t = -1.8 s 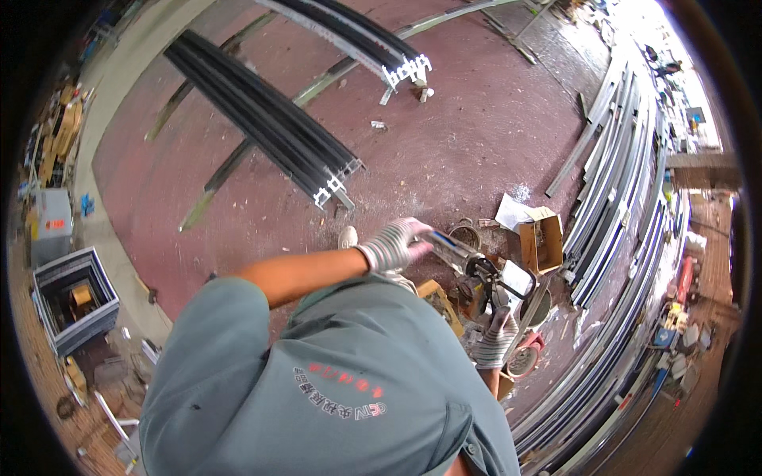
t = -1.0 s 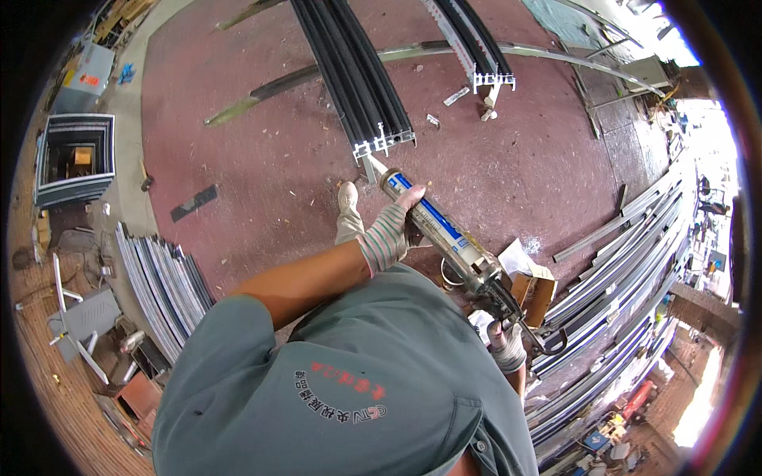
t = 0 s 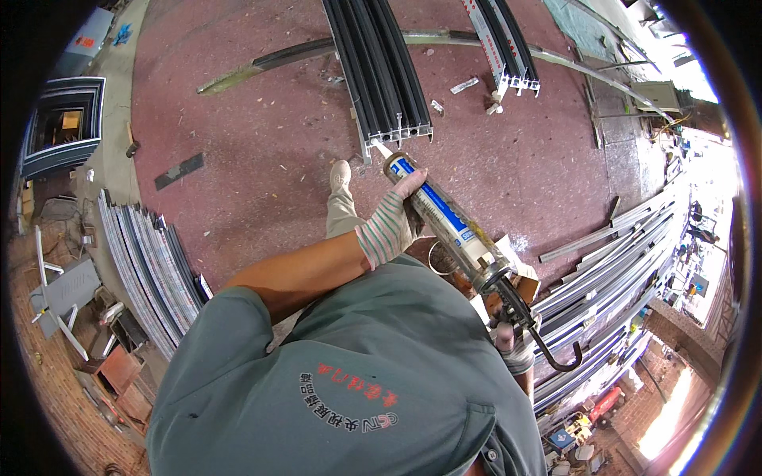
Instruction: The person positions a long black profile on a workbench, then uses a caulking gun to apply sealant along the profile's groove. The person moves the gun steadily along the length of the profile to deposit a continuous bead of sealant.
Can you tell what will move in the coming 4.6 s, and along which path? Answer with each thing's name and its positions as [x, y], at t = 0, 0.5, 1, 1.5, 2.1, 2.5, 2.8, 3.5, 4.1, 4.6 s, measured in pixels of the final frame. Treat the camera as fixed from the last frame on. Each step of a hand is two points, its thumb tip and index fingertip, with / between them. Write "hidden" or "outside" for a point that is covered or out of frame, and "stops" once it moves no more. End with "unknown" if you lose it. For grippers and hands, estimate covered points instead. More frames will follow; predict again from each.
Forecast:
caulking gun with blue and white sealant cartridge: [463, 239] [463, 241] [471, 247] [470, 242] [473, 247] [474, 239] [475, 240] [484, 238] [488, 236] [489, 242]
left hand: [421, 165]/[425, 180] [426, 167]/[427, 181] [439, 178]/[442, 183] [438, 173]/[437, 183] [446, 179]/[448, 189] [446, 172]/[445, 182] [447, 177]/[448, 185] [459, 170]/[460, 183] stops
right hand: [497, 321]/[497, 315] [495, 326]/[498, 319] [496, 333]/[495, 326] [493, 324]/[494, 312] [494, 329]/[496, 320] [495, 318]/[494, 313] [495, 320]/[495, 315] [500, 316]/[494, 314] [505, 315]/[506, 322] [522, 327]/[501, 328]

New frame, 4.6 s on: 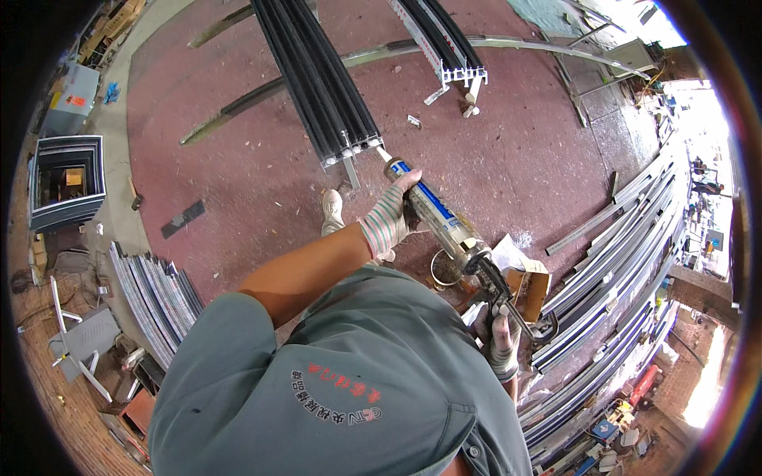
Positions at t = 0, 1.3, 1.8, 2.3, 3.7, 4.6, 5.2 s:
caulking gun with blue and white sealant cartridge: [455, 233] [522, 147] [524, 146] [527, 147] [537, 153] [535, 154] [541, 156]
left hand: [420, 171]/[424, 186] [479, 99]/[483, 113] [481, 96]/[486, 110] [485, 97]/[489, 110] [499, 103]/[503, 118] [498, 104]/[502, 120] [512, 100]/[516, 116]
right hand: [503, 313]/[487, 320] [560, 204]/[550, 204] [566, 203]/[557, 205] [565, 202]/[559, 205] [574, 205]/[564, 218] [569, 207]/[563, 227] [565, 221]/[567, 217]

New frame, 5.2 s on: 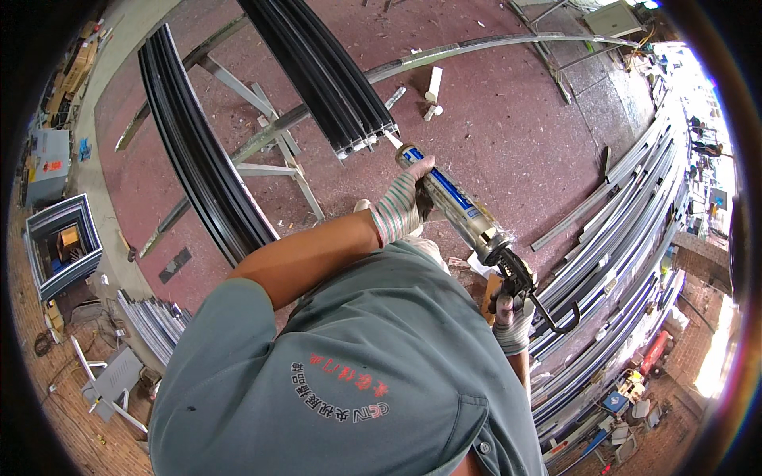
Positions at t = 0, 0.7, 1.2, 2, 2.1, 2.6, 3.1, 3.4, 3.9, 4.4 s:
caulking gun with blue and white sealant cartridge: [472, 221] [473, 221] [471, 227] [333, 314] [270, 351] [167, 381] [110, 358] [83, 323] [51, 220] [51, 127]
left hand: [431, 155]/[439, 173] [436, 157]/[442, 176] [434, 164]/[441, 182] [262, 314]/[293, 290] [215, 357]/[238, 325] [151, 389]/[161, 370] [107, 378]/[115, 362] [77, 343]/[85, 328] [42, 223]/[52, 217] [43, 127]/[53, 123]
right hand: [497, 296]/[507, 282] [501, 296]/[502, 290] [522, 312]/[502, 291] [478, 335]/[428, 277] [383, 384]/[337, 307] [169, 382]/[175, 346] [107, 327]/[103, 328] [77, 299]/[82, 297] [51, 225]/[61, 210] [59, 126]/[63, 118]

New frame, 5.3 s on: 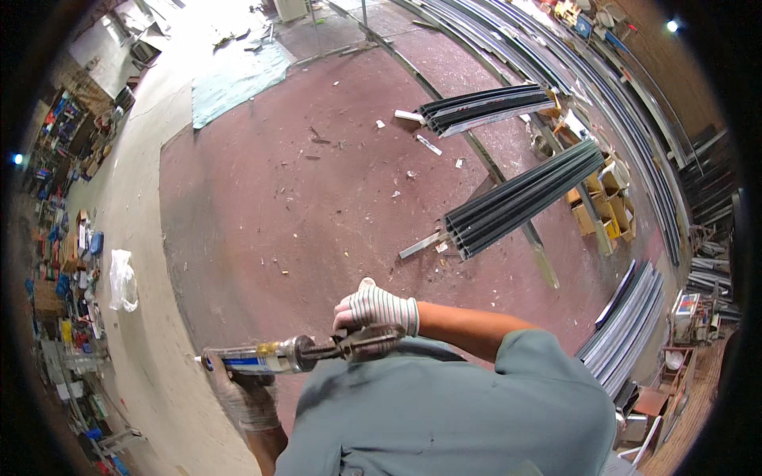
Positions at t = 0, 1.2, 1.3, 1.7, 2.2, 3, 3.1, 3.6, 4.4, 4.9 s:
caulking gun with blue and white sealant cartridge: [279, 356] [391, 149] [399, 150] [402, 156] [386, 156] [385, 153] [386, 149] [388, 148] [387, 145] [391, 153]
left hand: [209, 353]/[227, 344] [399, 101]/[396, 128] [412, 105]/[406, 131] [432, 109]/[419, 127] [428, 127]/[416, 140] [432, 127]/[418, 143] [432, 126]/[418, 143] [433, 127]/[420, 145] [433, 133]/[419, 149] [440, 135]/[425, 151]
right hand: [358, 355]/[345, 332] [372, 193]/[391, 201] [377, 189]/[395, 201] [365, 189]/[371, 209] [342, 183]/[346, 185] [340, 168]/[343, 178] [339, 159]/[344, 173] [343, 151]/[342, 168] [341, 131]/[337, 164] [343, 160]/[343, 168]

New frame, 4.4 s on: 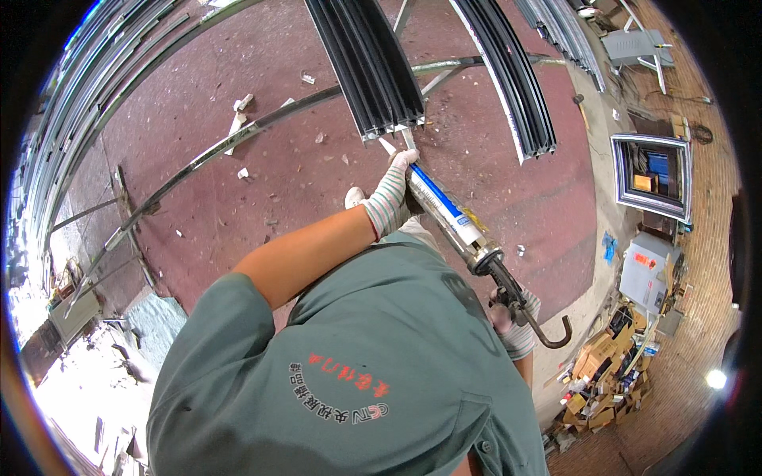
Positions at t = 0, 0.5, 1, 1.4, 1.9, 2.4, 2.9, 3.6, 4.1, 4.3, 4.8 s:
caulking gun with blue and white sealant cartridge: [463, 232] [470, 228] [468, 230] [469, 230] [478, 228] [477, 228] [478, 228] [487, 222] [487, 222] [486, 223] [482, 230]
left hand: [414, 149]/[420, 170] [427, 143]/[431, 165] [425, 145]/[426, 167] [425, 147]/[427, 168] [437, 143]/[440, 165] [438, 143]/[441, 163] [439, 143]/[443, 164] [453, 139]/[452, 161] [455, 138]/[452, 160] [455, 140]/[454, 161] [449, 153]/[450, 177]
right hand: [489, 307]/[497, 298] [494, 292]/[495, 289] [490, 301]/[496, 297] [490, 301]/[496, 296] [494, 298]/[499, 294] [493, 295]/[500, 290] [495, 299]/[501, 291] [501, 291]/[503, 283] [498, 290]/[500, 282] [505, 288]/[510, 278] [514, 310]/[515, 276]

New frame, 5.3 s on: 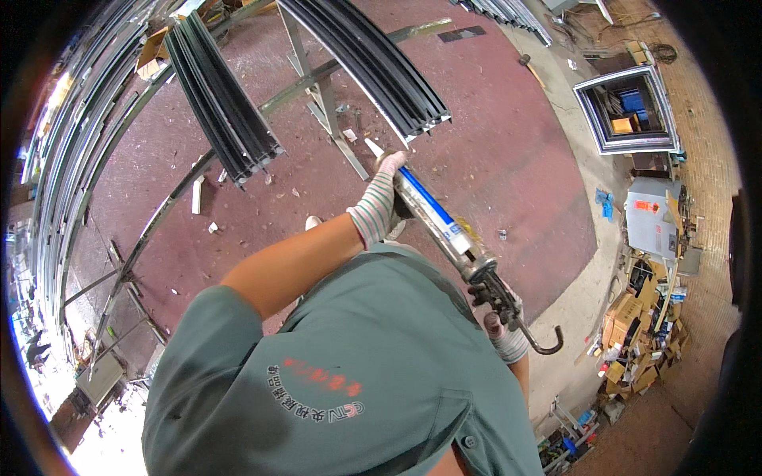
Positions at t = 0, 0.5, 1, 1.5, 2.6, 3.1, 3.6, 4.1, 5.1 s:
caulking gun with blue and white sealant cartridge: [457, 239] [498, 217] [498, 211] [498, 210] [504, 208] [502, 208] [503, 209] [508, 206] [516, 203]
left hand: [404, 152]/[407, 172] [445, 142]/[446, 164] [445, 138]/[439, 155] [443, 136]/[443, 154] [451, 135]/[455, 155] [448, 135]/[455, 154] [452, 137]/[459, 154] [456, 131]/[463, 154] [466, 129]/[468, 146]
right hand: [482, 313]/[481, 285] [529, 274]/[520, 265] [527, 269]/[528, 265] [530, 268]/[531, 268] [537, 271]/[538, 265] [534, 272]/[541, 268] [538, 277]/[540, 270] [536, 272]/[545, 265] [540, 271]/[548, 252]

